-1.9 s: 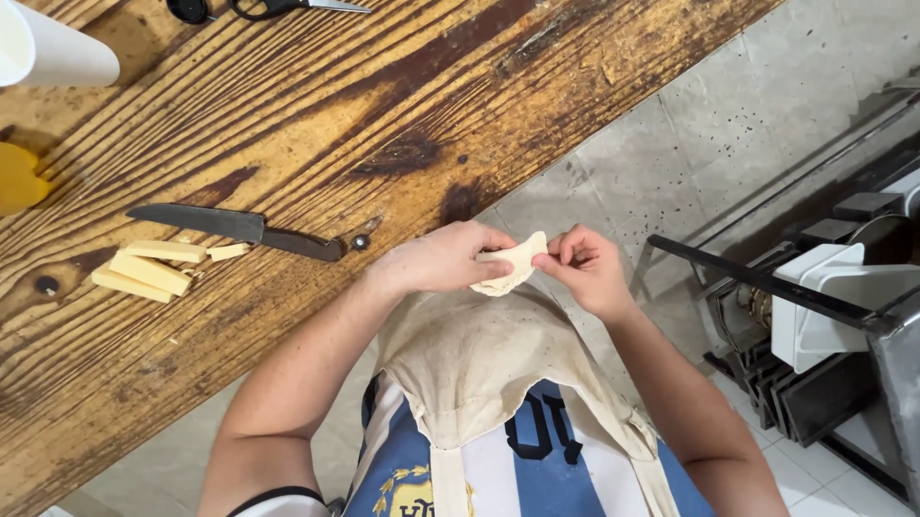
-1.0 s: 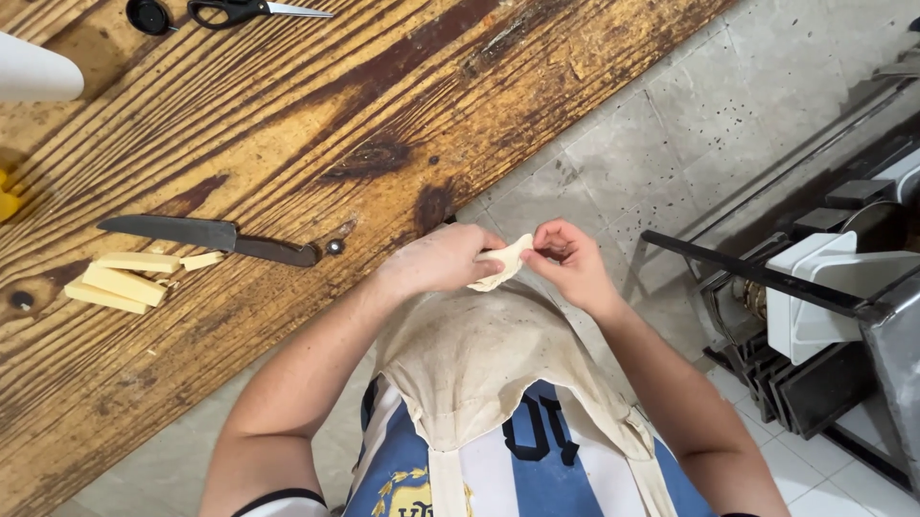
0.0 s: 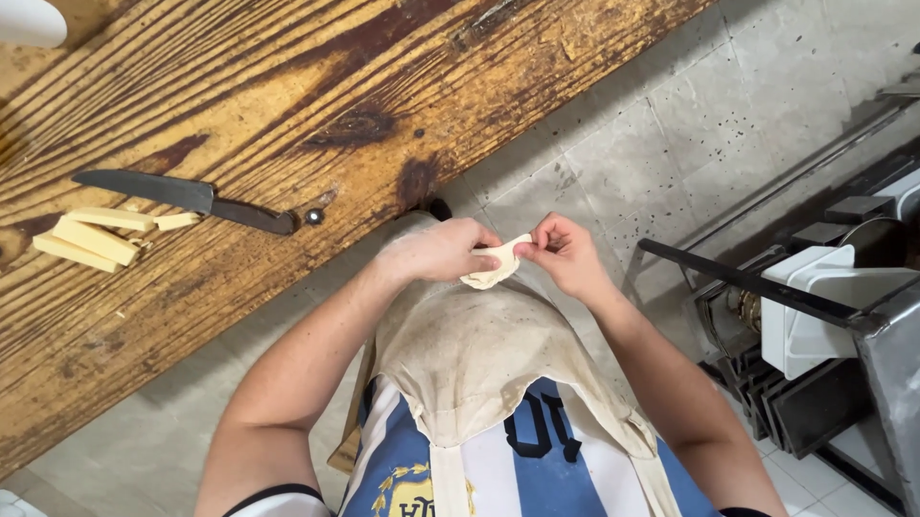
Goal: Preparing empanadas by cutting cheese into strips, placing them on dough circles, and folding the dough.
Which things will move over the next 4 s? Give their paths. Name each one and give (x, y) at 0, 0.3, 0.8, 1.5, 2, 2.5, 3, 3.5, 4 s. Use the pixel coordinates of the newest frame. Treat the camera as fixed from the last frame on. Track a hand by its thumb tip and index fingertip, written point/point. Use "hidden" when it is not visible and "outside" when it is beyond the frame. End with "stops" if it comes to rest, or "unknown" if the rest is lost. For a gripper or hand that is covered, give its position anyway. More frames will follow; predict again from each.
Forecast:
folded empanada with crimped edge: (496, 264) (501, 274) (488, 282) (362, 279) (197, 433) outside outside outside (288, 370)
left hand: (497, 264)/(503, 259) (499, 276)/(507, 269) (490, 289)/(489, 281) (332, 301)/(328, 294) (187, 471)/(158, 463) outside outside outside (62, 454)/(70, 421)
right hand: (518, 249)/(541, 248) (531, 253)/(530, 245) (504, 265)/(506, 252) (370, 298)/(354, 254) (186, 459)/(160, 436) outside outside outside (270, 384)/(280, 364)

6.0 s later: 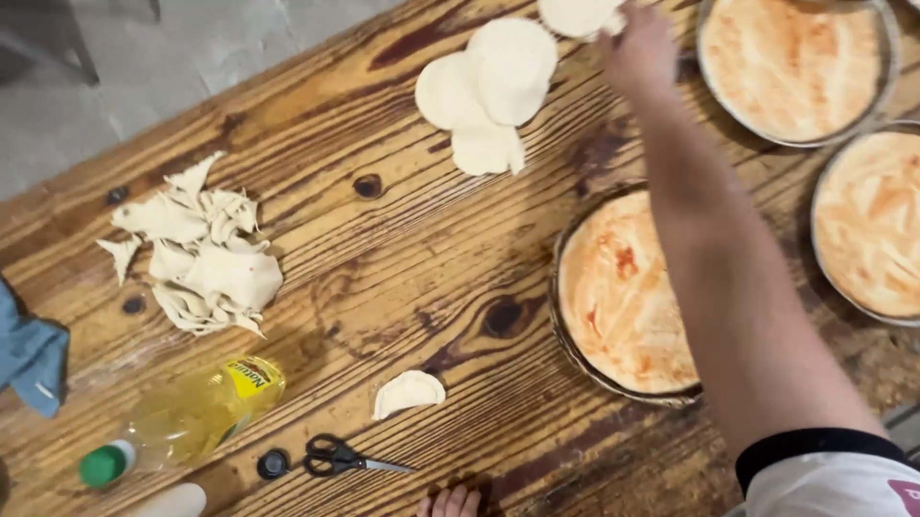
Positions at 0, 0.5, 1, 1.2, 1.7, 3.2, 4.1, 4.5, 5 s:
round dough wrapper: (582, 14) (585, 76) (589, 153) (591, 191) outside outside outside outside outside

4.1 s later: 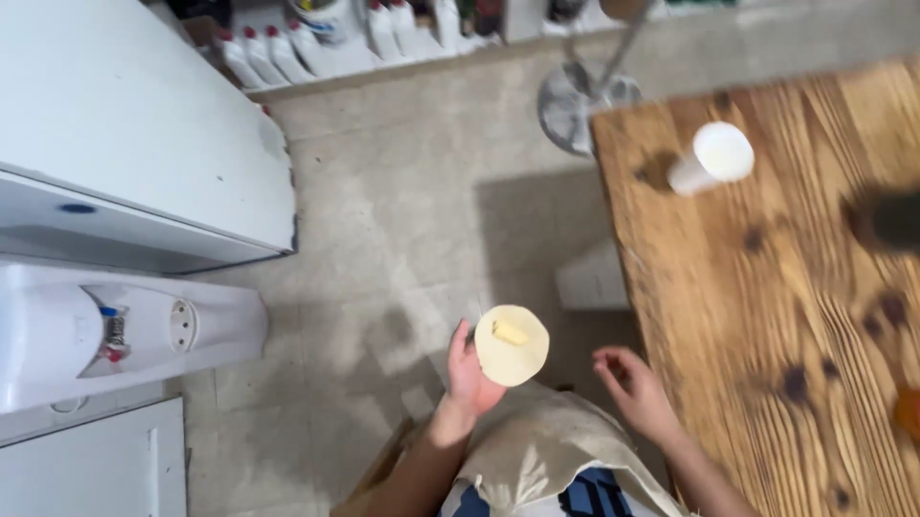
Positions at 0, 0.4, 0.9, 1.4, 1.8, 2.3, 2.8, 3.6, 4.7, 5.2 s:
round dough wrapper: (512, 346) (405, 206) (294, 77) outside outside outside outside outside outside outside
short cheese strip: (509, 333) (403, 200) (289, 82) outside outside outside outside outside outside outside
left hand: (468, 320)/(515, 314) (358, 194)/(402, 183) (247, 86)/(280, 77) outside outside outside outside outside outside outside
right hand: (600, 367)/(595, 357) (526, 204)/(522, 202) outside outside outside outside outside outside outside outside

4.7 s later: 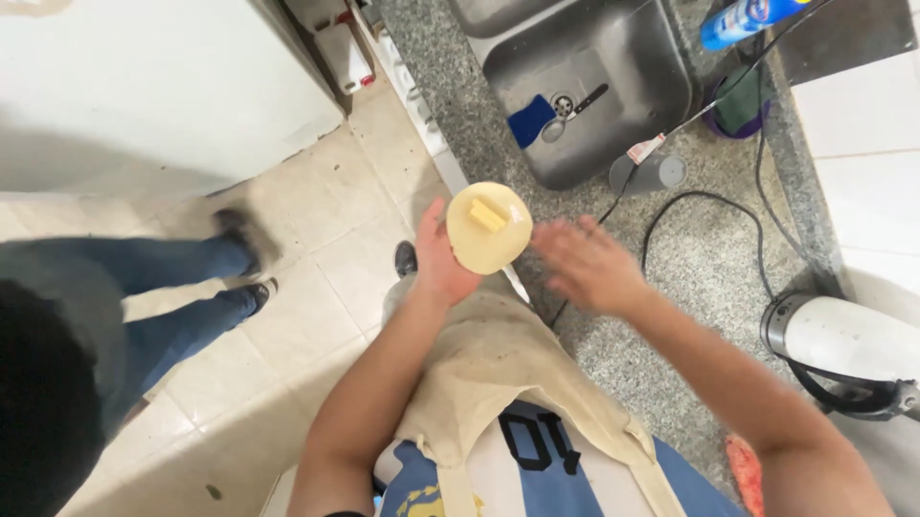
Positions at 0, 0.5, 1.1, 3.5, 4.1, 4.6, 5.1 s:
round dough wrapper: (489, 228) (458, 249) (461, 253) (256, 427) (248, 420) (164, 402) outside
short cheese strip: (487, 215) (461, 239) (468, 243) (242, 429) (234, 418) (149, 393) (54, 512)
left hand: (442, 197)/(486, 192) (405, 206)/(476, 210) (421, 175)/(484, 213) (201, 490)/(209, 410) (185, 474)/(206, 393) (95, 446)/(132, 373) outside/(39, 506)
right hand: (546, 274)/(533, 235) outside (495, 219)/(459, 204) unknown

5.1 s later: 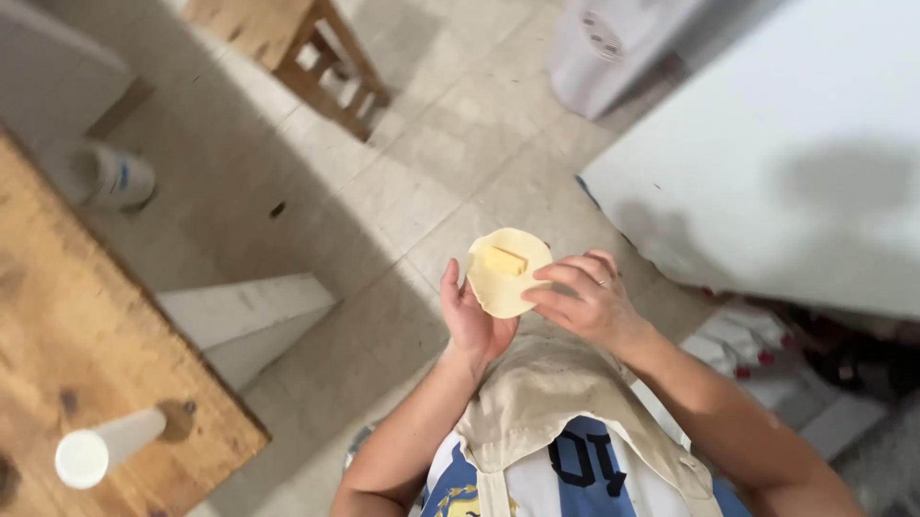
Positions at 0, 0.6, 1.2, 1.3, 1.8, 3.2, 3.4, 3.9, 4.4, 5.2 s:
round dough wrapper: (509, 273) (332, 180) (200, 141) (144, 132) outside outside outside outside outside outside
short cheese strip: (505, 261) hidden hidden hidden hidden outside hidden hidden hidden hidden
left hand: (453, 264)/(498, 241) (341, 170)/(317, 163) (208, 133)/(191, 136) (146, 122)/(134, 125) outside outside outside outside outside outside
right hand: (528, 302)/(528, 294) (365, 158)/(366, 140) (213, 108)/(204, 93) (168, 99)/(160, 88) outside outside outside outside outside outside

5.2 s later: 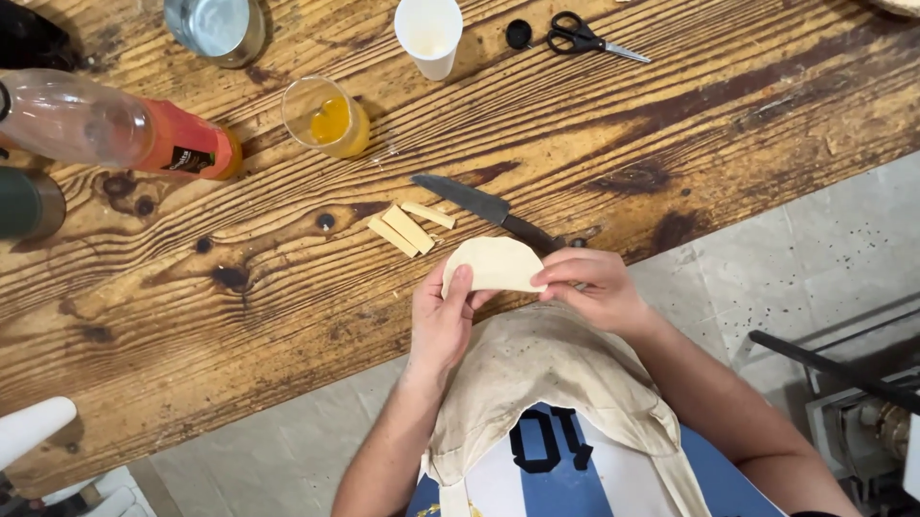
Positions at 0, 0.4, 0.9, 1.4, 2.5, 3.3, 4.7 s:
round dough wrapper: (494, 264) (501, 264) (500, 257) (509, 265) (508, 271) (510, 275) (516, 260)
left hand: (464, 266)/(470, 245) (476, 272)/(479, 246) (481, 263)/(483, 237) (498, 276)/(501, 249) (499, 269)/(502, 246) (503, 273)/(513, 252) (516, 267)/(501, 229)
right hand: (537, 291)/(534, 284) (544, 284)/(553, 274) (551, 268)/(539, 267) (540, 278)/(550, 272) (541, 277)/(545, 264) (533, 280)/(547, 273) (534, 279)/(546, 270)

